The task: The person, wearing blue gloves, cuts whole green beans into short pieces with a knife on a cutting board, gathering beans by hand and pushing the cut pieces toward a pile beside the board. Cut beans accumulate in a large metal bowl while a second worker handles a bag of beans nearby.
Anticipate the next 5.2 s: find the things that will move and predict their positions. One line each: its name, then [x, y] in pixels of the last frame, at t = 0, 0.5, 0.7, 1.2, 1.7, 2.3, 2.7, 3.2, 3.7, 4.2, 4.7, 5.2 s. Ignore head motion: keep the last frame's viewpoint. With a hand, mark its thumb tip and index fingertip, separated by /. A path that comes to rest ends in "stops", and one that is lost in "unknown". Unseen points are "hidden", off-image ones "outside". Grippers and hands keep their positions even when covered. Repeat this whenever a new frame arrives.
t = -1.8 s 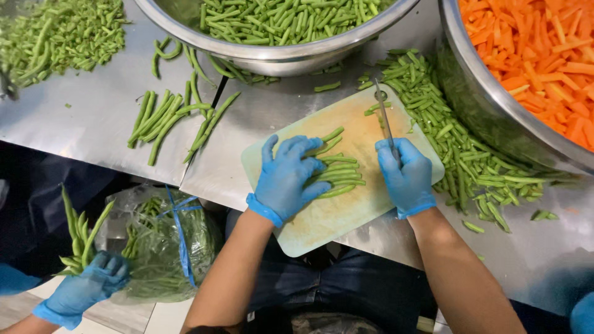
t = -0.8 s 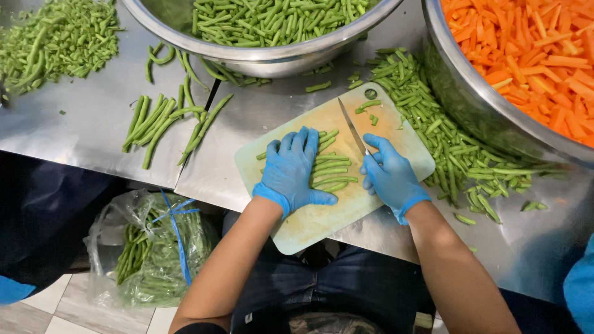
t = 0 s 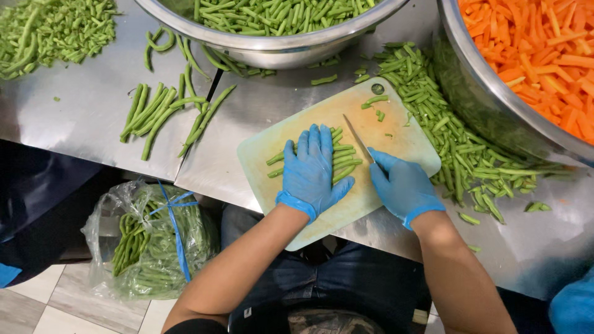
steel kitchen knife: [369, 159] [368, 160] [368, 161] [367, 160] [363, 163] [363, 163] [360, 166] [359, 166] [359, 168] [371, 155] [365, 156] [365, 159]
left hand: [350, 180]/[321, 126] [332, 162]/[322, 145] [326, 152]/[321, 141] [337, 196]/[329, 184] [349, 191]/[318, 130] [349, 183]/[320, 131] [352, 186]/[320, 129] [354, 207]/[323, 146] [348, 190]/[323, 140] [345, 174]/[328, 136] [346, 182]/[320, 131] [341, 183]/[308, 131]
right hand: [373, 167]/[370, 152] [371, 168]/[368, 153] [370, 168]/[368, 153] [370, 166]/[367, 153] [366, 174]/[366, 152] [365, 174]/[360, 151] [363, 177]/[356, 155] [361, 177]/[355, 154] [362, 176]/[355, 156] [370, 160]/[371, 141] [352, 167]/[360, 142] [358, 164]/[365, 157]

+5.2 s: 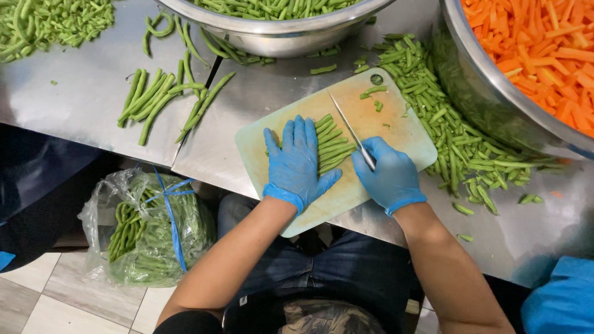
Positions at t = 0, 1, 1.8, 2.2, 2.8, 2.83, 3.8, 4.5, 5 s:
steel kitchen knife: [363, 149] [374, 144] [370, 164] [390, 188] [373, 160] [372, 160] [402, 167] [347, 172] [348, 179]
left hand: [338, 173]/[306, 120] [347, 158]/[330, 116] [350, 156]/[330, 113] [353, 152]/[332, 111] [351, 154]/[331, 112] [352, 154]/[331, 112] [334, 184]/[301, 121] [333, 173]/[303, 128] [334, 178]/[307, 132]
right hand: [356, 154]/[362, 147] [363, 147]/[372, 152] [367, 171]/[377, 175] [390, 194]/[395, 195] [370, 164]/[379, 168] [370, 164]/[378, 168] [398, 183]/[402, 168] [348, 185]/[357, 184] [345, 189]/[357, 189]

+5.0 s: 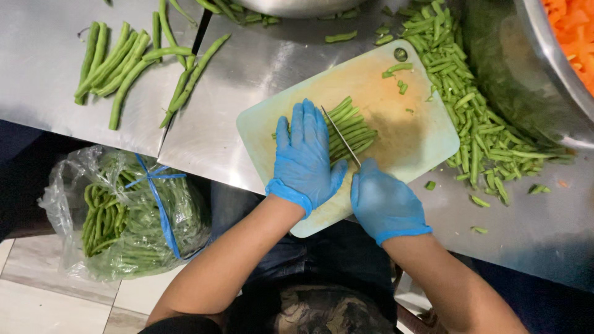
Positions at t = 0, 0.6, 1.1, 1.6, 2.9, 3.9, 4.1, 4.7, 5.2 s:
steel kitchen knife: [358, 164] [344, 141] [380, 204] [400, 185] [403, 173] [460, 167] [456, 167] [357, 175] [339, 172]
first bunch of green beans: [328, 135] [323, 128] [329, 129] [324, 131] [346, 152] [330, 133] stops
left hand: [343, 163]/[315, 110] [338, 156]/[311, 107] [342, 151]/[313, 99] [323, 168]/[315, 158] [304, 156]/[299, 154] [332, 164]/[298, 97] [333, 161]/[300, 98] [319, 175]/[284, 103] [316, 166]/[278, 112]
right hand: [356, 175]/[367, 175] [345, 157]/[353, 154] [388, 220]/[393, 219] [400, 199]/[407, 195] [400, 185]/[404, 180] [447, 176]/[439, 173] [443, 176]/[437, 173] [359, 191]/[364, 180] [339, 185]/[346, 176]

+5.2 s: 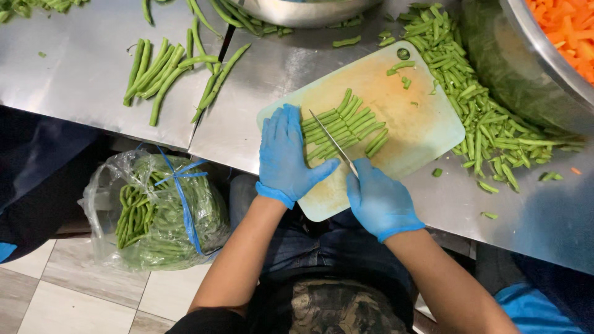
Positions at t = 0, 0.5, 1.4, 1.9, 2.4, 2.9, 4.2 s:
steel kitchen knife: [351, 166] [348, 162] [346, 170] [335, 156] [369, 191] hidden [449, 145]
left hand: [329, 159]/[293, 110] [328, 157]/[295, 112] [338, 166]/[306, 118] [331, 166]/[304, 122] [321, 151]/[299, 108] [302, 118]/[296, 103] [308, 105]/[299, 86]
right hand: [351, 177]/[358, 170] [349, 174]/[358, 172] [346, 184]/[359, 177] [335, 171]/[346, 168] [372, 198]/[378, 192] [405, 150]/[405, 102] unknown

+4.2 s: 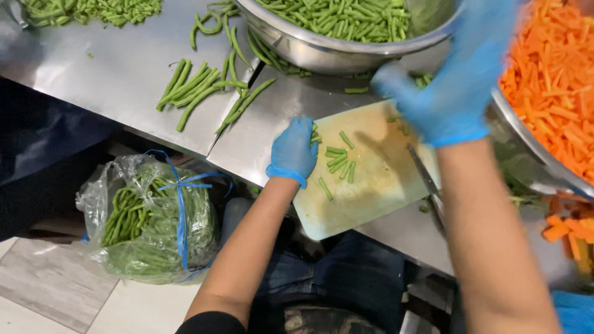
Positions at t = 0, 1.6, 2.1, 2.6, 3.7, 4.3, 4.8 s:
first bunch of green beans: [334, 161] [363, 209] hidden hidden hidden hidden hidden
second bunch of green beans: [188, 85] [188, 85] [188, 85] [188, 85] [188, 85] [192, 69] [182, 29]

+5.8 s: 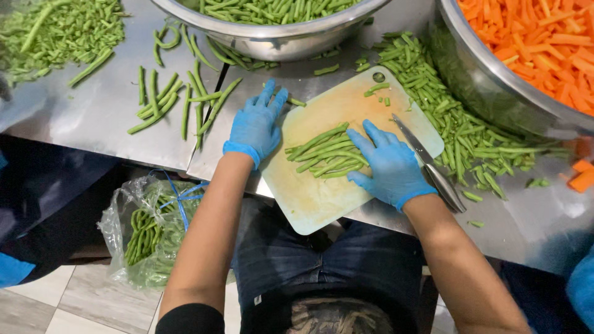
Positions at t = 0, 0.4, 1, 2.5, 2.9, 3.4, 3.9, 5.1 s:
second bunch of green beans: [328, 153] [327, 151] [336, 144] [340, 149] stops
single long green bean: [283, 99] [288, 102] hidden hidden [303, 113] stops
left hand: [279, 124]/[288, 89] [294, 111]/[288, 107] [355, 170]/[336, 115] [323, 148]/[318, 133] [301, 127]/[297, 119] [306, 155]/[301, 149] [309, 151]/[306, 145] [304, 135]/[286, 99]
right hand: [353, 178]/[351, 131] [357, 165]/[357, 122] [386, 120]/[373, 97] [384, 129]/[375, 99] [361, 143]/[359, 109] [361, 139]/[358, 124] [358, 142]/[354, 126] [373, 169]/[372, 116]

